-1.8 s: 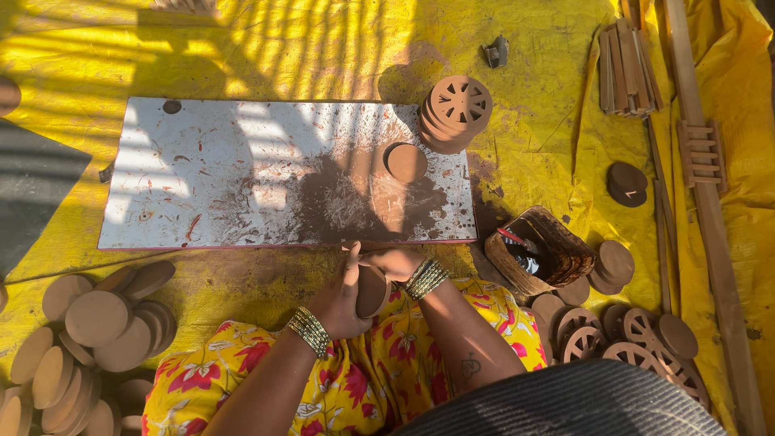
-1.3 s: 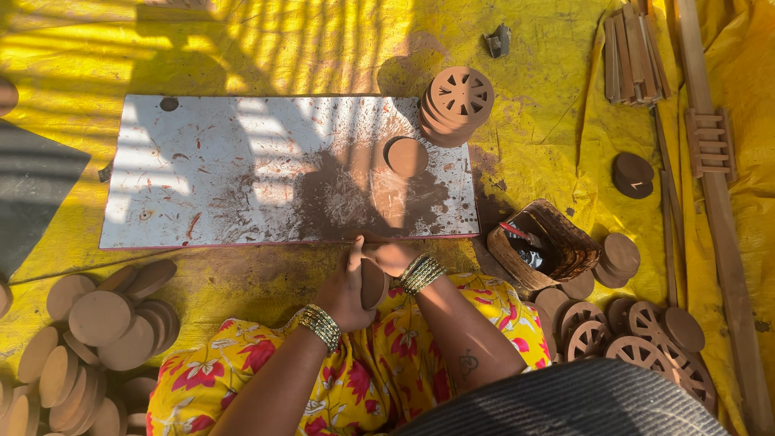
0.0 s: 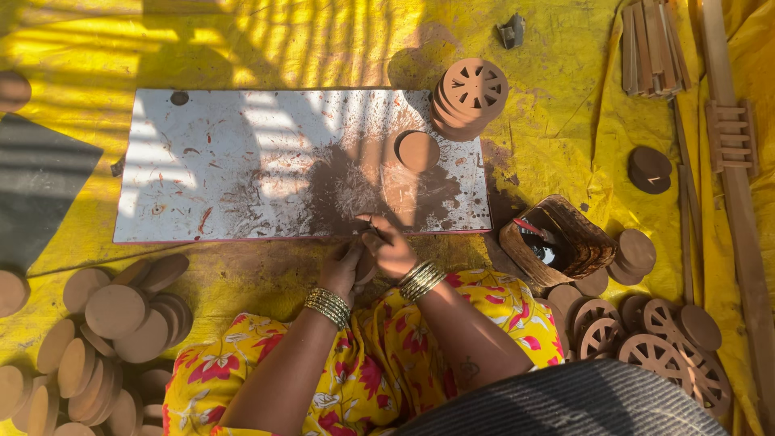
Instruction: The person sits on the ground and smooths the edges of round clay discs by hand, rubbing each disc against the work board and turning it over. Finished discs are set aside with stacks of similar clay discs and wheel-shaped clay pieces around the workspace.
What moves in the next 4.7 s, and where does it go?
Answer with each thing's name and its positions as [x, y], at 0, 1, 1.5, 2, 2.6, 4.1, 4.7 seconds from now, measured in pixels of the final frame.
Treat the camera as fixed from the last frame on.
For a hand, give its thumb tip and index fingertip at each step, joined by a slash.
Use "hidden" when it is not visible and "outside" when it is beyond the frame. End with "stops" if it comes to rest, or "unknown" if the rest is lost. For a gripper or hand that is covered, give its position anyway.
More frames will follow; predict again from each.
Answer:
plain round clay disc: [364, 264] [382, 276] [357, 255] [381, 258] [358, 235] [355, 242] [348, 240]
small piece of sandpaper: [367, 230] [368, 231] [359, 233] [387, 220] [344, 253] [346, 254] [350, 257]
left hand: [361, 239]/[369, 240] [382, 254]/[377, 238] [335, 223]/[377, 218] [355, 231]/[385, 229] [326, 223]/[361, 218] [330, 227]/[360, 222] [322, 231]/[346, 225]
right hand: [367, 232]/[355, 217] [375, 222]/[367, 213] [348, 261]/[343, 229] [388, 209]/[387, 210] [357, 268]/[341, 249] [363, 265]/[355, 232] [362, 273]/[352, 244]

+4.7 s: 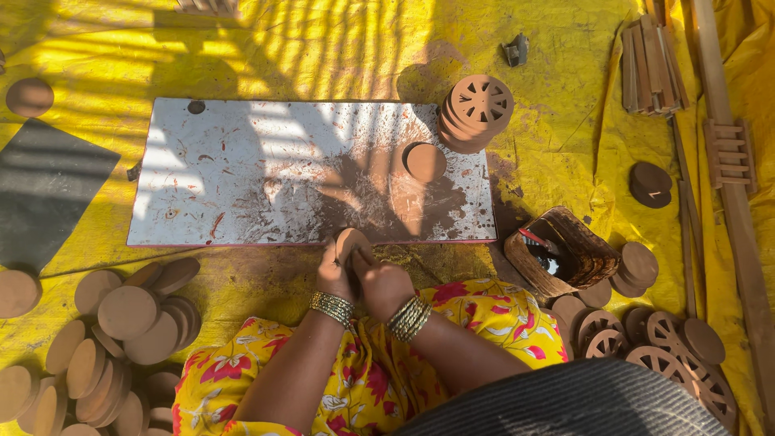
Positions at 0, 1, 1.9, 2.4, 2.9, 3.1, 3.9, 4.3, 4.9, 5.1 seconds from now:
plain round clay disc: [352, 249] [355, 237] [369, 251] [365, 252] [363, 252] [357, 255] [366, 278] [357, 269] [354, 267] [358, 257]
small piece of sandpaper: [355, 266] [377, 258] [402, 224] [394, 233] [376, 232] [376, 290] [374, 262] [373, 256] [362, 261] [385, 249]
left hand: [327, 240]/[350, 235] [327, 232]/[369, 230] [338, 232]/[366, 226] [338, 234]/[364, 229] [344, 234]/[365, 233] [341, 236]/[362, 237] [354, 240]/[373, 244] [345, 236]/[369, 242] [344, 240]/[362, 236] [339, 241]/[357, 236]
right hand: [366, 282]/[357, 253] [384, 257]/[371, 248] [392, 236]/[399, 232] [379, 241]/[384, 236] [382, 240]/[383, 228] [379, 284]/[374, 269] [381, 254]/[367, 235] [377, 264]/[372, 235] [360, 270]/[361, 262] [380, 258]/[382, 253]

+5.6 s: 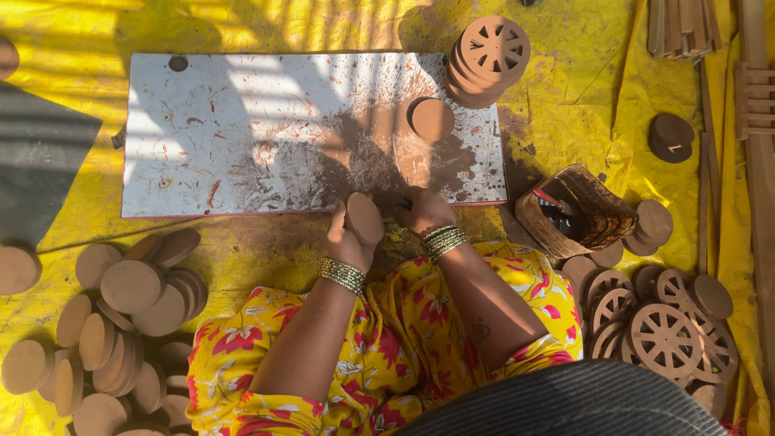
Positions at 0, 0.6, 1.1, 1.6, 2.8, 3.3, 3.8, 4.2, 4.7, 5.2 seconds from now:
plain round clay disc: [364, 219] [359, 235] [378, 206] [171, 307] [90, 333] stops
plain round clay disc: [432, 120] [432, 120] [432, 120] [432, 120] [432, 120] [433, 117] [438, 134] [387, 210] [373, 210] [377, 218]
small piece of sandpaper: [395, 203] [364, 222] [420, 191] [409, 193] [439, 181] [442, 170] [444, 176] [435, 190] [391, 201] [388, 202]
left hand: [337, 203]/[358, 194] [345, 201]/[366, 195] [376, 176]/[392, 170] [163, 313]/[166, 279] [408, 227]/[406, 196] [422, 217]/[423, 208] [418, 213]/[417, 203] [382, 187]/[409, 179] [367, 189]/[390, 183] [361, 198]/[383, 193]
right hand: [390, 214]/[390, 203] [366, 227]/[364, 216] [410, 192]/[424, 188] [405, 194]/[405, 174] [436, 189]/[444, 178] [435, 136]/[440, 128] [451, 132]/[462, 124] [445, 187]/[439, 184] [395, 224]/[387, 193] [386, 227]/[385, 190]

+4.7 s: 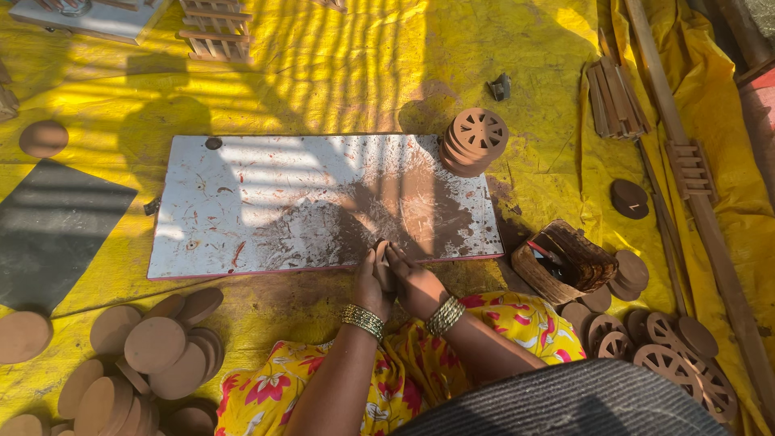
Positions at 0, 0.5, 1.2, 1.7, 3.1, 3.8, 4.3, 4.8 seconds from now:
plain round clay disc: [384, 266] [386, 275] [360, 267] [355, 270] [369, 277] [363, 279] [361, 281] [366, 286]
small piece of sandpaper: [391, 263] [389, 264] [342, 282] [342, 293] [373, 266] [365, 282] [362, 288] hidden
left hand: [368, 252]/[389, 247] [362, 261]/[383, 256] [329, 257]/[342, 247] [324, 262]/[334, 247] [338, 266]/[352, 252] [343, 263]/[358, 264] [337, 266]/[357, 269] [343, 270]/[363, 270]
right hand: [395, 285]/[388, 255] [388, 288]/[386, 252] [370, 305]/[350, 263] [365, 318]/[351, 274] [375, 272]/[371, 244] [378, 297]/[369, 255] [375, 302]/[363, 263] [371, 298]/[366, 258]

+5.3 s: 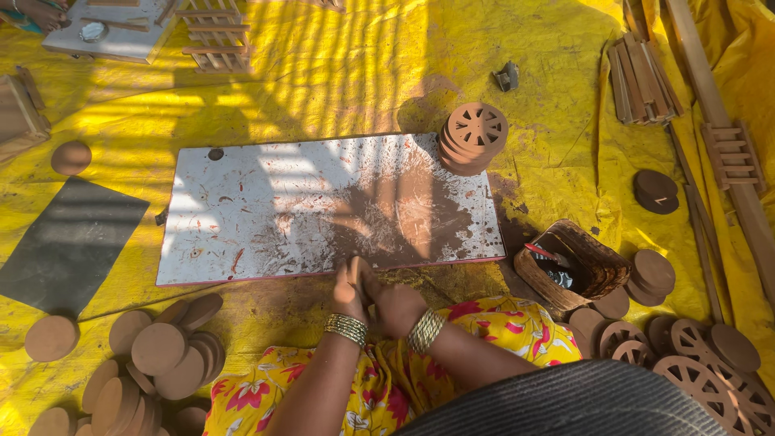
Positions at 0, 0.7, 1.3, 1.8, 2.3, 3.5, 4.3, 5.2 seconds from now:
plain round clay disc: [357, 277] [358, 280] [372, 285] [360, 288] [394, 285] [392, 276] [380, 276] [389, 276]
small piece of sandpaper: hidden [367, 301] [366, 295] [365, 289] [399, 248] [396, 244] [377, 262] [384, 254]
left hand: [342, 263]/[359, 262] [338, 264]/[355, 267] [352, 269]/[367, 266] [336, 255]/[346, 267] [406, 283]/[411, 277] [399, 279]/[395, 266] [386, 283]/[385, 265] [392, 269]/[391, 259]
right hand: [379, 314]/[368, 272] [379, 310]/[371, 275] [383, 307]/[380, 268] [369, 308]/[364, 283] [390, 254]/[393, 231] [389, 254]/[382, 248] [377, 265]/[369, 251] [373, 275]/[363, 265]

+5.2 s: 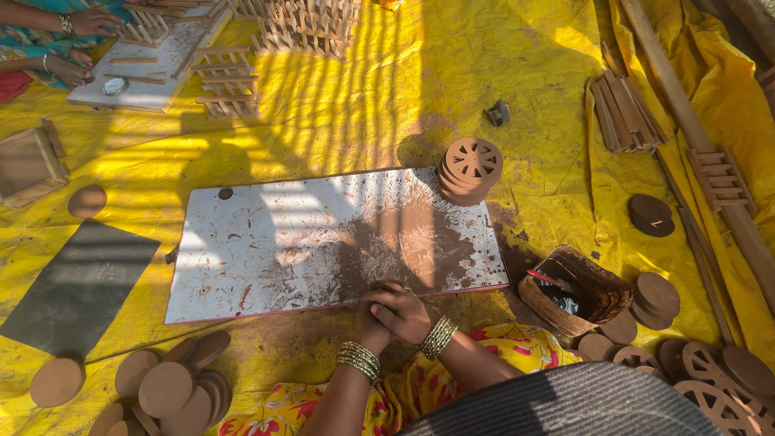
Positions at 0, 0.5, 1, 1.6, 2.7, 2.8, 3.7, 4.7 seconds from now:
plain round clay disc: [394, 308] [399, 308] [401, 313] [385, 304] [400, 312] [398, 308] hidden [413, 316]
small piece of sandpaper: [389, 286] [393, 281] [393, 292] [385, 293] [397, 297] [391, 298] hidden [409, 290]
left hand: [397, 301]/[395, 291] [404, 318]/[400, 287] [421, 328]/[418, 304] [391, 301]/[389, 290] [409, 326]/[405, 315] [409, 316]/[403, 307] [414, 312]/[404, 305] [422, 337]/[410, 291]
right hand: [378, 307]/[368, 298] [394, 275]/[381, 272] [386, 299]/[380, 280] [388, 294]/[379, 275] [386, 286]/[403, 282] [382, 301]/[395, 288] [386, 306]/[381, 290] [395, 280]/[389, 280]

